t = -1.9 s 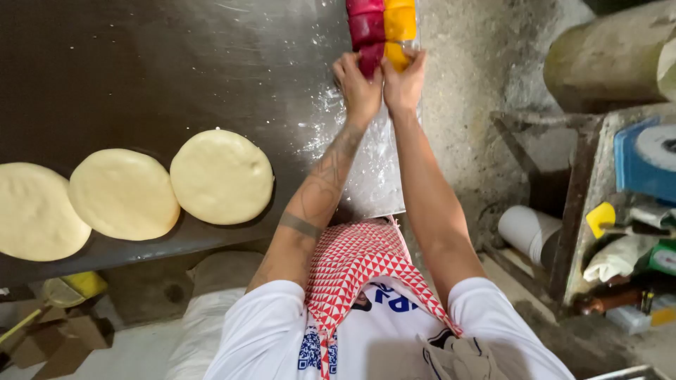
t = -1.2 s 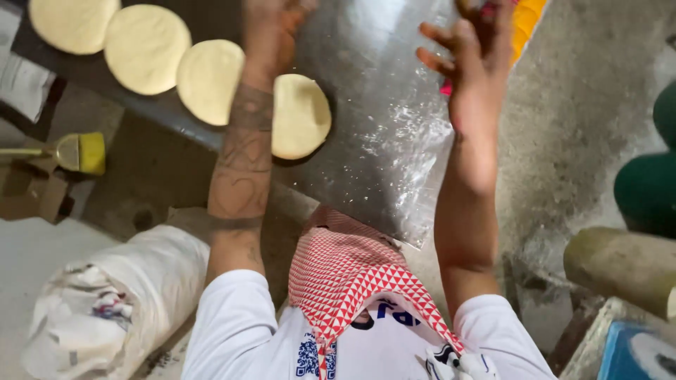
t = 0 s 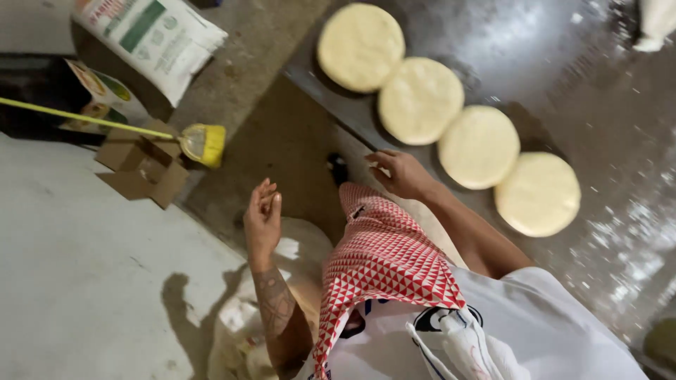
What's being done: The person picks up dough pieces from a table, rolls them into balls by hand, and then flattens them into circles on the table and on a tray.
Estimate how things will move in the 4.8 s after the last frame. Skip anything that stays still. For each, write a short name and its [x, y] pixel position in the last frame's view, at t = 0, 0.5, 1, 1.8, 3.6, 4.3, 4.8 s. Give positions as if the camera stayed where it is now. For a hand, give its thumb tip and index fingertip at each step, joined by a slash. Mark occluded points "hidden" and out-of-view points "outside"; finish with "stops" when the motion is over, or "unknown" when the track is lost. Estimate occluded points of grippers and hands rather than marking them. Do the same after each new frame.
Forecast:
white flour scoop: [657, 21] [657, 21] [657, 21] [657, 21] [657, 21] [636, 11] [621, 4]
left hand: [277, 196]/[267, 181] [200, 124]/[200, 129] [126, 4]/[130, 13] outside outside outside [632, 19]/[628, 23]
right hand: [374, 171]/[366, 159] [267, 8]/outside outside outside outside/[654, 11] outside outside

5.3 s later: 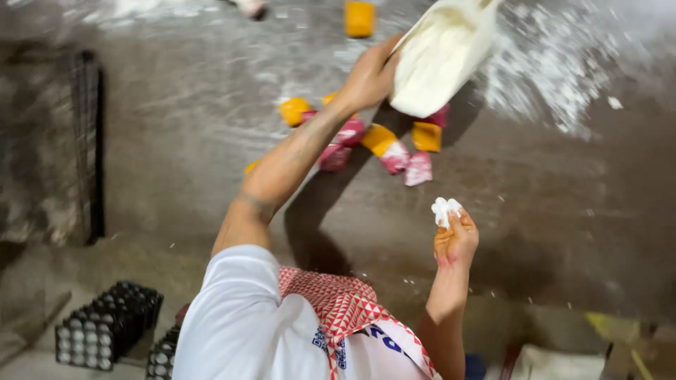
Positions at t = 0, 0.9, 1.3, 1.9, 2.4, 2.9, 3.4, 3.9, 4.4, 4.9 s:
yellow dough piece: [252, 168] [252, 168] [252, 168] [239, 177] [181, 198] [142, 216] [208, 189] [208, 187] [230, 193] [236, 209]
white flour scoop: [441, 58] [127, 65] hidden hidden hidden hidden hidden hidden hidden [91, 38]
left hand: [399, 55]/[410, 36] [131, 62]/[115, 51] [128, 208]/[127, 198] [140, 207]/[143, 193] [173, 186]/[187, 173] [123, 210]/[141, 200] [218, 202]/[199, 166] [109, 195]/[113, 180] [148, 195]/[158, 182] [225, 208]/[229, 192]
right hand: [452, 213]/[453, 203] [346, 203]/[345, 192] unknown

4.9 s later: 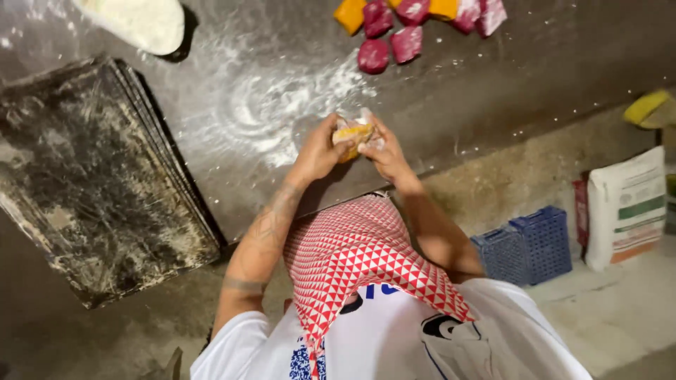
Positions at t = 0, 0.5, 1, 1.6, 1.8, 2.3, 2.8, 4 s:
yellow dough piece: [352, 138] [354, 115] [337, 131] [308, 152] [305, 147] [397, 127] [448, 96] [221, 225]
magenta dough piece: [407, 43] [407, 43] [399, 94] [311, 153] [304, 150] [382, 130] [439, 122] hidden
left hand: [347, 139]/[343, 121] [372, 122]/[353, 95] [361, 151]/[334, 110] [330, 177]/[307, 124] [330, 174]/[310, 122] [387, 152]/[378, 97] [430, 134]/[426, 69] [187, 222]/[212, 195]
right hand: [360, 144]/[369, 114] [400, 70]/[408, 49] [404, 105]/[403, 83] [319, 172]/[307, 158] [319, 182]/[308, 160] [414, 135]/[407, 102] [443, 128]/[453, 90] [316, 107]/[330, 76]

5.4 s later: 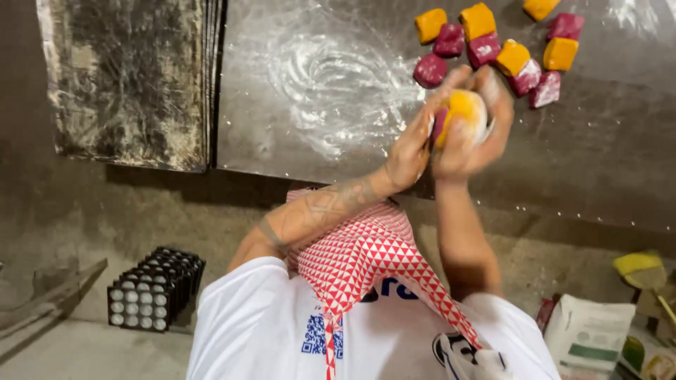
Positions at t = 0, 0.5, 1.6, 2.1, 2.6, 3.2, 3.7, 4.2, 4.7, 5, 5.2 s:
yellow dough piece: [463, 117] [359, 115] [265, 93] [305, 110] [373, 113] [238, 176] [237, 163] [295, 111] [329, 121] [387, 122] [391, 133]
left hand: [427, 114]/[451, 73] [318, 86]/[355, 53] [232, 83]/[272, 51] [270, 104]/[307, 72] [342, 113]/[369, 77] [211, 167]/[232, 152] [218, 148]/[235, 139] [275, 77]/[307, 60] [316, 115]/[354, 85] [354, 119]/[390, 81] [372, 126]/[406, 86]
right hand: [422, 129]/[453, 100] [356, 100]/[384, 72] [249, 105]/[268, 76] [285, 119]/[314, 89] [359, 126]/[400, 92] [369, 133]/[396, 105] [284, 144]/[283, 112] [287, 116]/[304, 93] [316, 140]/[342, 114] [363, 136]/[398, 110] [380, 151]/[413, 123]

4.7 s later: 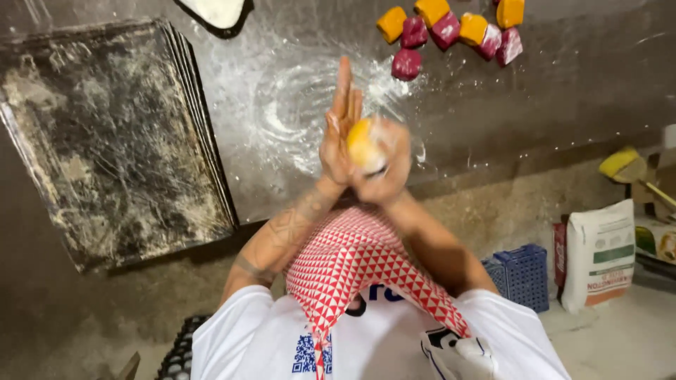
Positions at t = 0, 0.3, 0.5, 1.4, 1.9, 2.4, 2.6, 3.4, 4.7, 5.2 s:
yellow dough piece: [367, 144] [424, 127] [430, 136] [427, 154] [364, 153] [342, 154] [350, 149] [424, 127] [332, 124] [328, 142]
left hand: [355, 143]/[373, 102] [399, 136]/[409, 89] [417, 136]/[425, 89] [405, 132]/[415, 89] [330, 134]/[351, 95] [307, 139]/[338, 100] [319, 133]/[348, 97] [390, 119]/[407, 92] [252, 170]/[258, 156] [322, 141]/[308, 128]
right hand: [360, 164]/[381, 133] [405, 148]/[430, 114] [425, 156]/[448, 121] [426, 166]/[442, 135] [357, 167]/[376, 133] [335, 173]/[355, 141] [348, 164]/[367, 130] [416, 153]/[429, 116] [300, 124]/[305, 89] [357, 101]/[357, 76]

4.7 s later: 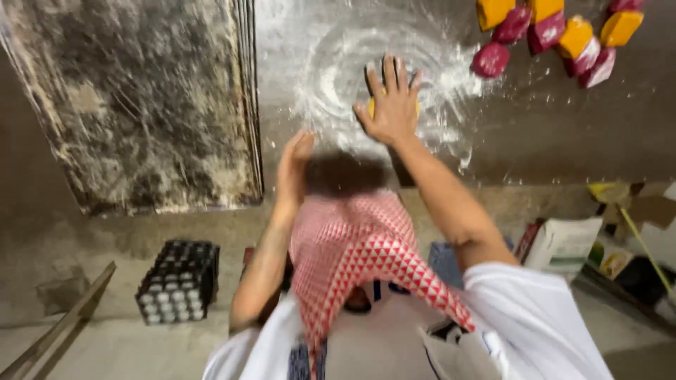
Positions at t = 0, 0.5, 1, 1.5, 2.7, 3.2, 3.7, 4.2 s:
yellow dough piece: [393, 108] [379, 123] [390, 99] [394, 118] [381, 107] [385, 108] [390, 102] [390, 96]
left hand: [302, 149]/[307, 131] [373, 121]/[361, 103] [428, 109]/[421, 66] [395, 116]/[389, 81] [360, 100]/[359, 75] [392, 96]/[381, 56] [427, 96]/[431, 53] [433, 129]/[440, 92]
right hand: [357, 101]/[371, 59] [422, 82]/[430, 53] [429, 113]/[436, 84] [428, 102]/[449, 76] [396, 112]/[420, 94] [447, 94]/[461, 76] [456, 123]/[471, 98] [457, 125]/[474, 99]

